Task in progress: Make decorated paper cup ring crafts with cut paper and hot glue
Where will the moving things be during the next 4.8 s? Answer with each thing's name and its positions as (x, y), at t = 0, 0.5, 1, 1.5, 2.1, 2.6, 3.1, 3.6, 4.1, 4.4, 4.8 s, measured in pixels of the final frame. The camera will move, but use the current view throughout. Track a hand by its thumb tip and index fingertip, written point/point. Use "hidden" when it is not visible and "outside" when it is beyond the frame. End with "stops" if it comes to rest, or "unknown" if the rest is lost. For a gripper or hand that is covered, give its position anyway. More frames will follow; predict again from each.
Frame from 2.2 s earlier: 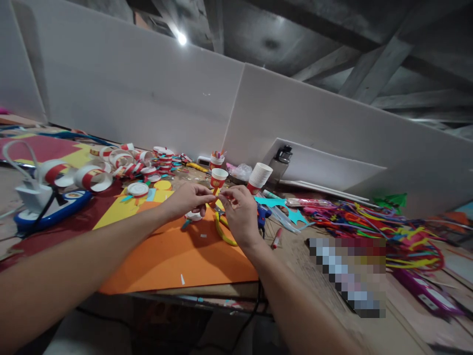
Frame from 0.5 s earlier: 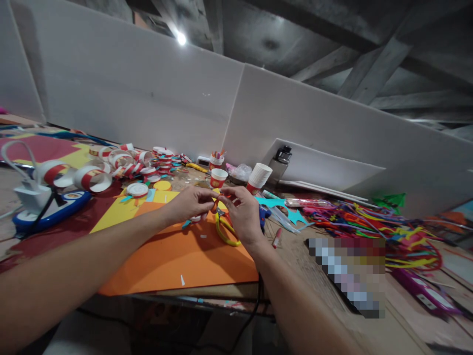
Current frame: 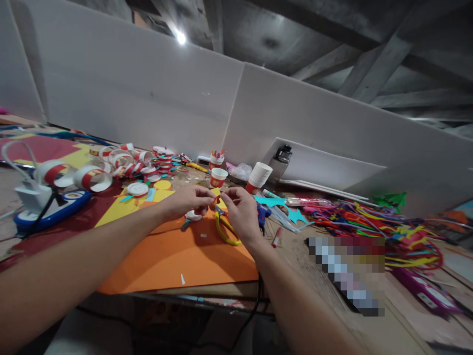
scissors with yellow and red handles: (223, 225) (223, 225) (223, 225) (223, 225) (223, 225) (223, 210) (224, 205) (226, 207) stops
small orange paper piece: (218, 198) (219, 195) (218, 191) (215, 193) (208, 183) (203, 176) (197, 170) (197, 173) stops
left hand: (217, 200)/(214, 207) (219, 198)/(219, 200) (216, 192)/(212, 194) (214, 189)/(210, 190) (204, 182)/(206, 179) (196, 176)/(200, 174) (194, 171)/(197, 173) (196, 173)/(199, 174) (196, 173)/(198, 175) (196, 173)/(197, 174) (199, 176)/(198, 179)
right hand: (223, 194)/(222, 195) (224, 192)/(223, 194) (222, 193)/(221, 196) (216, 198)/(215, 202) (223, 213)/(227, 211) (224, 215)/(222, 199) (218, 205)/(212, 202) (214, 207)/(211, 206) (216, 210)/(211, 208) stops

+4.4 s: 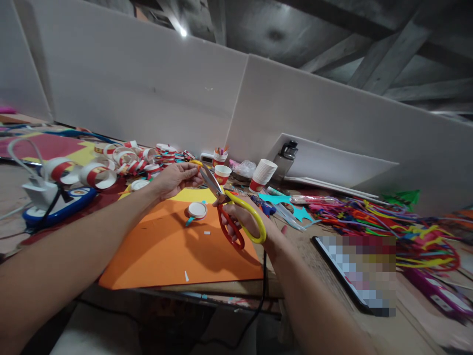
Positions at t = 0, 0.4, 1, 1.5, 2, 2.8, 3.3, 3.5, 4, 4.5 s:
scissors with yellow and red handles: (232, 205) (233, 205) (232, 206) (233, 207) (233, 207) (234, 207) (224, 216) (222, 215) (230, 224) (230, 224)
small orange paper piece: (201, 172) (202, 171) (201, 172) (200, 170) (199, 170) (202, 173) (204, 177) (206, 179) (219, 193) (222, 199)
left hand: (199, 169)/(200, 171) (202, 173)/(201, 176) (201, 173)/(201, 175) (200, 169)/(199, 176) (200, 170)/(199, 176) (200, 172)/(199, 175) (207, 176)/(203, 182) (210, 179)/(208, 185) (220, 193)/(217, 197) (222, 200)/(222, 204)
right hand: (222, 208)/(215, 206) (223, 207)/(215, 203) (221, 208)/(216, 208) (222, 208)/(217, 206) (218, 206)/(217, 207) (221, 203)/(219, 207) (225, 220)/(230, 213) (225, 220)/(229, 214) (225, 195)/(225, 192) (223, 197)/(223, 202)

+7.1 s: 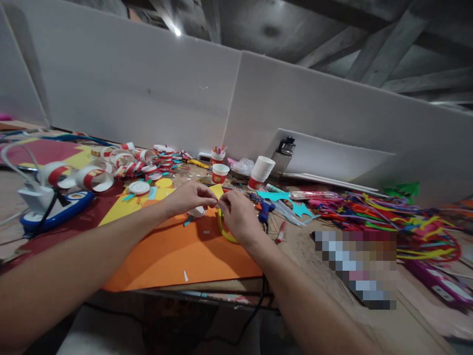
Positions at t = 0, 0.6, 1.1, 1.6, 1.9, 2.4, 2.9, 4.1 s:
scissors with yellow and red handles: (223, 226) (223, 226) (221, 204) (217, 199) (217, 201) (218, 201) (217, 200) (234, 191)
small orange paper piece: (219, 202) (210, 187) (203, 175) (200, 170) (200, 171) (199, 171) (199, 172) (215, 187)
left hand: (217, 202)/(218, 205) (212, 188)/(208, 193) (204, 175)/(202, 181) (198, 170)/(198, 170) (197, 171)/(198, 171) (198, 172)/(198, 173) (199, 171)/(198, 173) (221, 195)/(220, 193)
right hand: (220, 200)/(220, 207) (224, 205)/(228, 204) (227, 214)/(225, 201) (219, 203)/(218, 197) (217, 204)/(217, 203) (218, 205)/(217, 205) (219, 205)/(217, 203) (227, 189)/(235, 181)

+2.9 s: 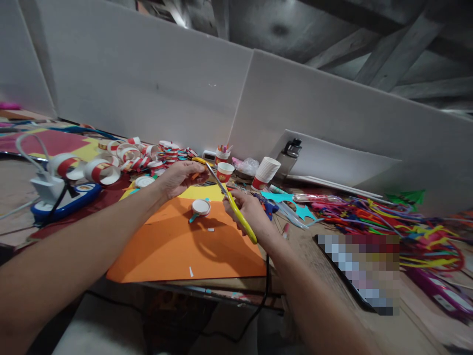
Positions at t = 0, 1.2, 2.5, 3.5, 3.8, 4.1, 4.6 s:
scissors with yellow and red handles: (231, 199) (249, 190) (238, 197) (234, 201) stops
small orange paper piece: (206, 170) (222, 186) (208, 170) (198, 166) stops
left hand: (207, 169)/(205, 171) (228, 194)/(227, 192) (206, 168)/(206, 169) (198, 165)/(200, 165) stops
right hand: (225, 204)/(223, 202) (234, 188)/(242, 180) (227, 199)/(227, 193) (223, 203)/(225, 210) stops

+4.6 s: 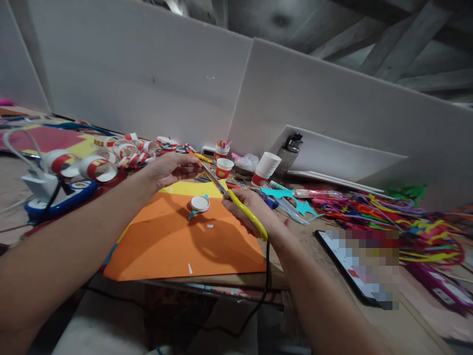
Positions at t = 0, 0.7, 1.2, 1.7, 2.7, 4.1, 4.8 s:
scissors with yellow and red handles: (233, 197) (233, 198) (230, 199) (231, 199) (232, 199) (234, 189) (244, 190)
small orange paper piece: (196, 161) (196, 160) (198, 159) (198, 161) (198, 162) (218, 198) (227, 195)
left hand: (196, 161)/(198, 159) (197, 161)/(198, 158) (196, 159)/(197, 157) (198, 161)/(199, 158) (198, 161)/(198, 159) (219, 206)/(216, 211) (229, 202)/(227, 207)
right hand: (222, 200)/(223, 206) (222, 200)/(224, 206) (221, 205)/(223, 206) (223, 202)/(226, 210) (224, 202)/(224, 209) (217, 197)/(226, 178) (225, 191)/(235, 178)

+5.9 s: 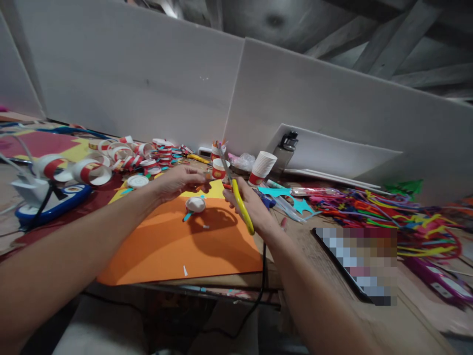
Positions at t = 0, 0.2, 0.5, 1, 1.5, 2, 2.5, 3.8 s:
scissors with yellow and red handles: (234, 189) (230, 196) (229, 199) (228, 199) (229, 199) (228, 207) (225, 217) (225, 217)
small orange paper piece: (208, 177) (202, 173) (199, 173) (198, 173) (197, 173) (202, 175) (211, 182) hidden
left hand: (209, 181)/(210, 185) (202, 177)/(206, 178) (199, 176)/(199, 178) (200, 174)/(198, 178) (199, 172)/(196, 177) (205, 175)/(201, 179) (217, 180)/(212, 184) (196, 200)/(193, 201)
right hand: (221, 193)/(225, 187) (219, 198)/(222, 199) (216, 202)/(221, 206) (213, 205)/(220, 207) (213, 206)/(218, 207) (227, 207)/(231, 204) (220, 196)/(222, 195) (208, 211)/(210, 210)

